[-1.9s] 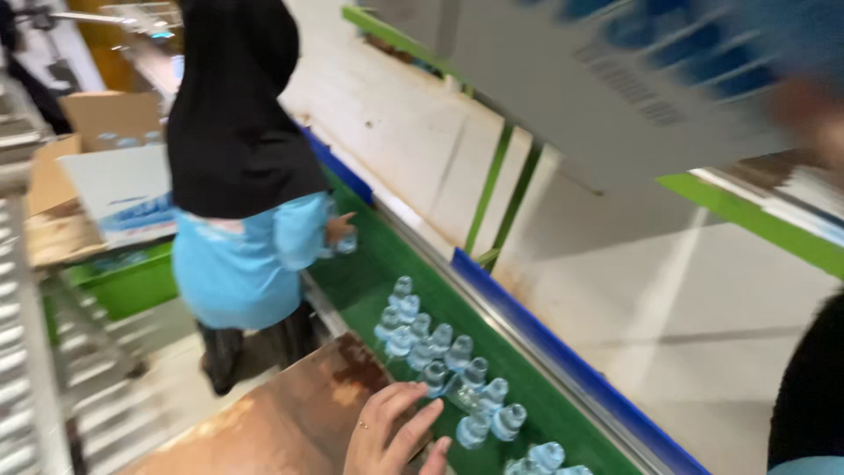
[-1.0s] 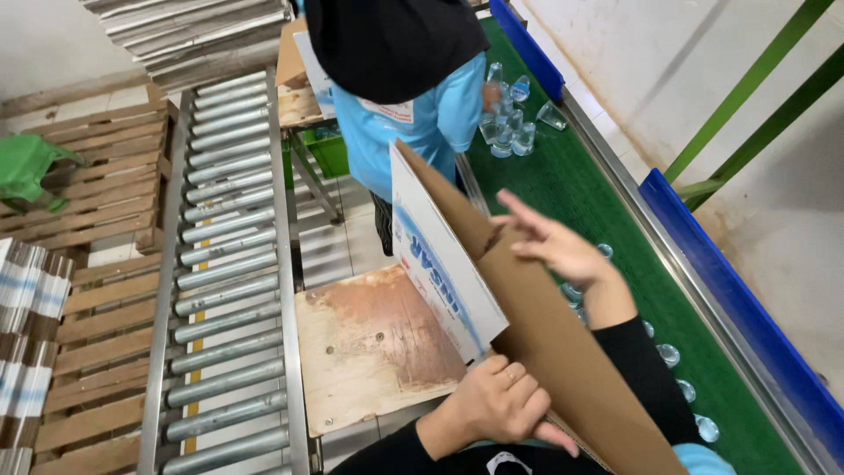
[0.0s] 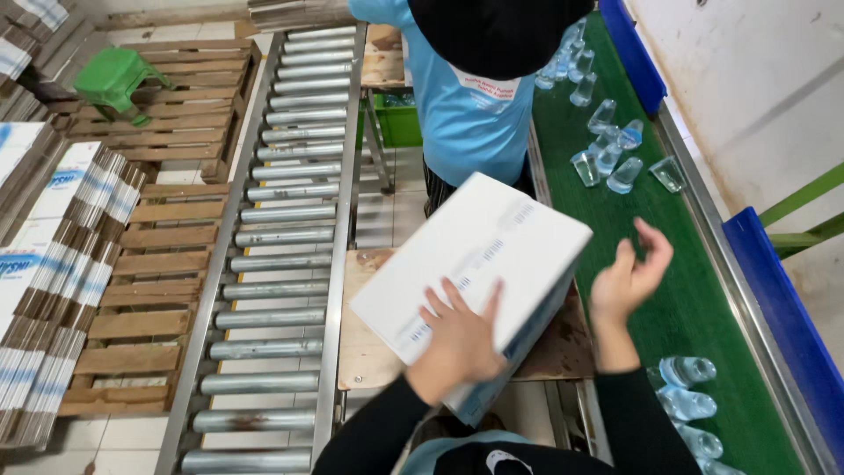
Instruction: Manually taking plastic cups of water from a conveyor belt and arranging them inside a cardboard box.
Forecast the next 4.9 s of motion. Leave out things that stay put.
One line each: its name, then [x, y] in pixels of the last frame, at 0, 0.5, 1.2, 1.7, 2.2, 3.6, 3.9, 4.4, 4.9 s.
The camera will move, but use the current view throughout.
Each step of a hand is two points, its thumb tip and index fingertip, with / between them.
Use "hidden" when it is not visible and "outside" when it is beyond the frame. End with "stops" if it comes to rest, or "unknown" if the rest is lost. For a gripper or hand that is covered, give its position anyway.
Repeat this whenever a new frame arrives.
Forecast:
white printed cardboard box: [475, 290] [500, 303] [515, 272] [512, 260] stops
bunch of water cups: hidden hidden hidden outside outside [479, 245] stops
bunch of water cups: hidden hidden hidden outside outside [523, 282] stops
bunch of water cups: hidden hidden hidden hidden hidden [672, 411] [691, 428] [739, 388] [471, 287]
bunch of water cups: hidden hidden hidden hidden hidden [713, 401] outside [766, 432] [510, 333]
left hand: [503, 372]/[498, 290] [459, 300]/[454, 257] [440, 277]/[408, 254] outside outside outside/[729, 455] [683, 449]/[704, 427] [737, 435]/[733, 402] [498, 306]/[478, 275]
right hand: [624, 250]/[644, 236] [492, 388]/[462, 340] [494, 360]/[491, 363] outside outside [700, 419]/[712, 394] outside [756, 450]/[788, 452] [507, 337]/[508, 316]

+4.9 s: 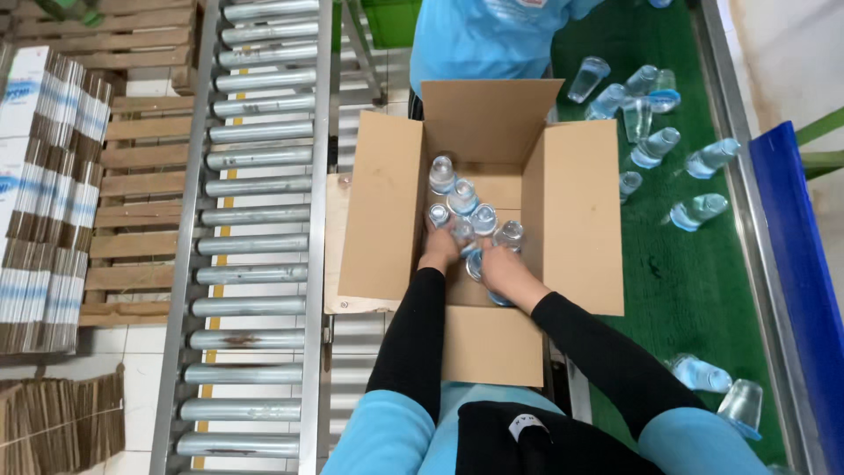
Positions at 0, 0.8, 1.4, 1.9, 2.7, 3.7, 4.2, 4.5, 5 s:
bunch of water cups: hidden [673, 255] [676, 279] [446, 281] [427, 289] hidden hidden hidden hidden
bunch of water cups: hidden [704, 459] [721, 358] [498, 173] [477, 192] hidden hidden hidden hidden
bunch of water cups: hidden hidden hidden hidden [648, 290] [488, 179] [474, 185] [522, 181] [522, 181]
bunch of water cups: hidden hidden hidden hidden [609, 395] [659, 297] [513, 174] stops
bunch of water cups: hidden hidden hidden hidden hidden hidden hidden [637, 231] [603, 278]
bunch of water cups: hidden hidden hidden hidden hidden hidden hidden [650, 295] [763, 357]
left hand: [478, 245]/[460, 211] [659, 267]/[655, 239] [619, 320]/[605, 296] [462, 318]/[451, 283] [634, 291]/[572, 264] [495, 223]/[471, 193] [477, 232]/[457, 210] [667, 242]/[646, 225] [630, 269]/[609, 277]
right hand: [484, 276]/[487, 254] [695, 456]/[706, 448] [713, 348]/[739, 338] [491, 173]/[491, 143] [579, 417]/[623, 396] [626, 317]/[738, 280] [568, 181]/[574, 171] [617, 311]/[666, 299] [799, 347]/[783, 363]

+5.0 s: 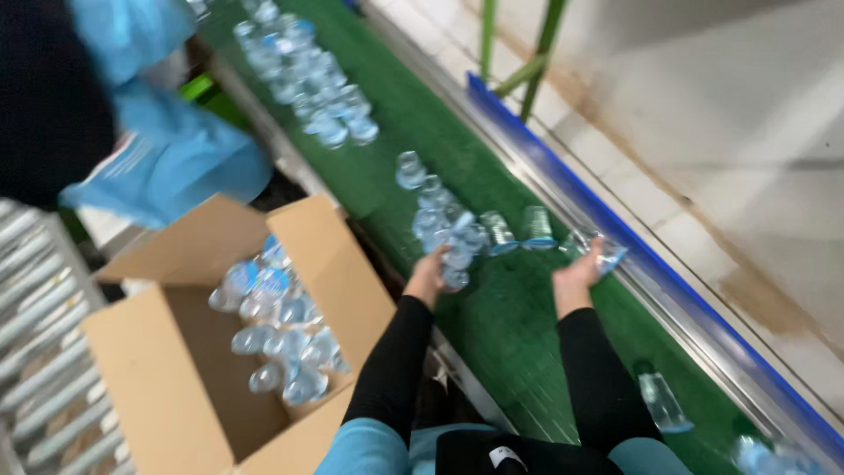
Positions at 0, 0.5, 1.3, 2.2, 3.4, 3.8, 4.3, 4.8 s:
bunch of water cups: [451, 261] [177, 308] [248, 315] hidden hidden hidden hidden hidden
bunch of water cups: [593, 251] [354, 294] [311, 314] hidden hidden hidden hidden hidden
bunch of water cups: hidden hidden [489, 277] [235, 376] [260, 319] [272, 325] hidden hidden
bunch of water cups: hidden hidden [517, 298] [418, 321] [341, 354] [341, 354] [341, 354] hidden
bunch of water cups: hidden hidden hidden hidden hidden [448, 227] [470, 250] [246, 320]
left hand: [460, 244]/[459, 255] [237, 334]/[215, 324] [501, 294]/[481, 271] [256, 451]/[247, 375] [282, 338]/[246, 319] [291, 338]/[279, 337] [347, 451]/[328, 434] [385, 413]/[368, 395]
right hand: [603, 231]/[608, 246] [333, 344]/[355, 294] [492, 328]/[516, 278] [399, 373]/[397, 324] [333, 337]/[324, 330] [430, 239]/[429, 228] [471, 268]/[457, 230] [253, 344]/[249, 295]

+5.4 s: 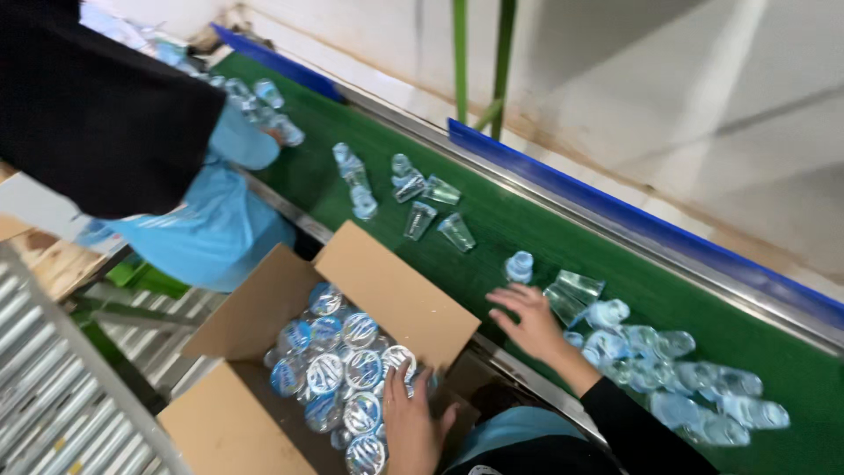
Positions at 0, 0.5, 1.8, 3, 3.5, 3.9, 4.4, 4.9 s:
bunch of water cups: [396, 365] [404, 419] hidden hidden hidden hidden hidden hidden
bunch of water cups: [520, 268] [573, 287] [309, 370] [320, 401] [320, 401] [320, 401] hidden hidden
bunch of water cups: hidden [621, 320] [327, 329] [353, 350] [353, 350] [353, 350] hidden hidden
bunch of water cups: hidden hidden hidden [610, 301] [364, 439] [363, 443] hidden hidden
bunch of water cups: hidden hidden hidden [703, 316] [405, 385] [410, 389] hidden hidden
bunch of water cups: hidden hidden hidden hidden hidden [581, 294] [681, 363] [631, 376]
bunch of water cups: hidden hidden hidden hidden hidden [604, 323] [811, 454] [719, 327]
left hand: [454, 415]/[430, 377] [576, 308]/[575, 278] [359, 366]/[315, 366] [610, 305]/[603, 306] [412, 436]/[380, 440] [455, 424]/[408, 406] [675, 391]/[686, 369] [645, 415]/[631, 390]
right hand: [493, 318]/[487, 303] [606, 352]/[611, 325] [353, 356]/[332, 328] [704, 327]/[714, 304] [409, 387]/[390, 360] [527, 334]/[501, 327] outside/[812, 442] [715, 312]/[721, 337]

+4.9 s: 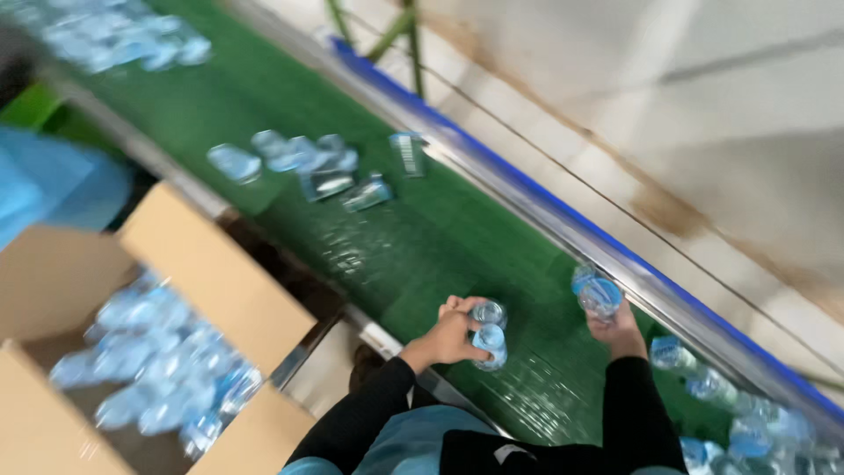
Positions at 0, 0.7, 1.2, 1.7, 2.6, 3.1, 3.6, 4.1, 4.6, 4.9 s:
bunch of water cups: [487, 334] outside outside [202, 439] [202, 439] hidden hidden hidden hidden hidden
bunch of water cups: [596, 293] [145, 282] [150, 272] [150, 272] [150, 272] hidden hidden hidden hidden hidden
bunch of water cups: hidden hidden hidden hidden [419, 279] [111, 306] [107, 319] stops
bunch of water cups: hidden hidden hidden [472, 268] [555, 262] [98, 242] [136, 270] stops
bunch of water cups: hidden hidden hidden hidden hidden hidden [413, 213] [439, 246] [427, 291] [136, 386]
bunch of water cups: hidden hidden hidden hidden hidden hidden [443, 208] [503, 252] [461, 190] [407, 197]
left hand: [491, 369]/[490, 344] outside outside [377, 375]/[384, 342] [429, 289]/[442, 273] [190, 314]/[157, 313] [280, 292]/[249, 263] [460, 243]/[410, 237] [455, 346]/[438, 290] [202, 372]/[166, 403]
right hand: [600, 277]/[596, 303] [169, 284]/[119, 283] [231, 412]/[198, 375] [463, 268]/[463, 257] [538, 280]/[549, 260] [92, 280]/[65, 245] [431, 235]/[450, 171] [496, 277]/[512, 248] [485, 175]/[458, 176] [393, 212]/[400, 194]

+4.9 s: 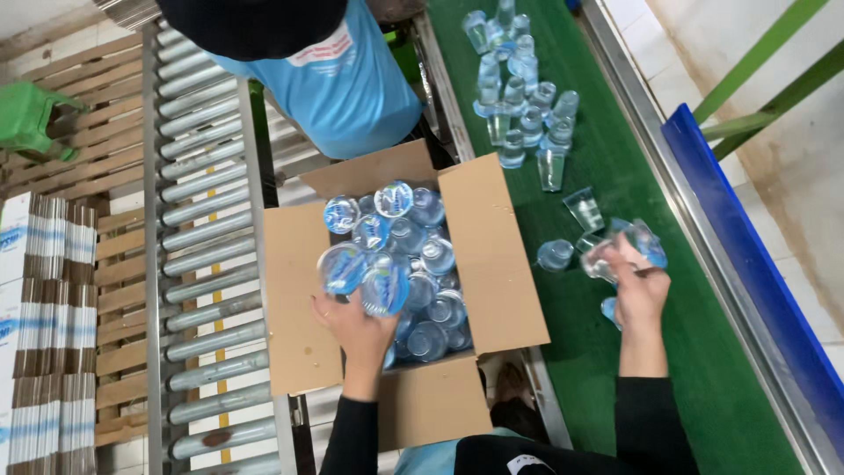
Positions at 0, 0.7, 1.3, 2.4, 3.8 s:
white printed cardboard box: [400, 284] [400, 284] [400, 284] [400, 284] [361, 338]
bunch of water cups: [364, 277] [370, 267] [385, 284] [385, 284] hidden
bunch of water cups: [622, 251] [434, 235] [434, 235] [434, 235] hidden
bunch of water cups: hidden [581, 290] [624, 342] [399, 346] hidden
bunch of water cups: hidden [619, 346] [655, 412] [450, 322] hidden
left hand: [398, 294]/[367, 301] [366, 276]/[368, 259] [645, 342]/[612, 336] [376, 380]/[366, 355] [287, 416]/[290, 419]
right hand: [605, 258]/[619, 246] [506, 276]/[512, 256] [657, 395]/[652, 419] [443, 360]/[467, 313] [384, 368]/[366, 390]

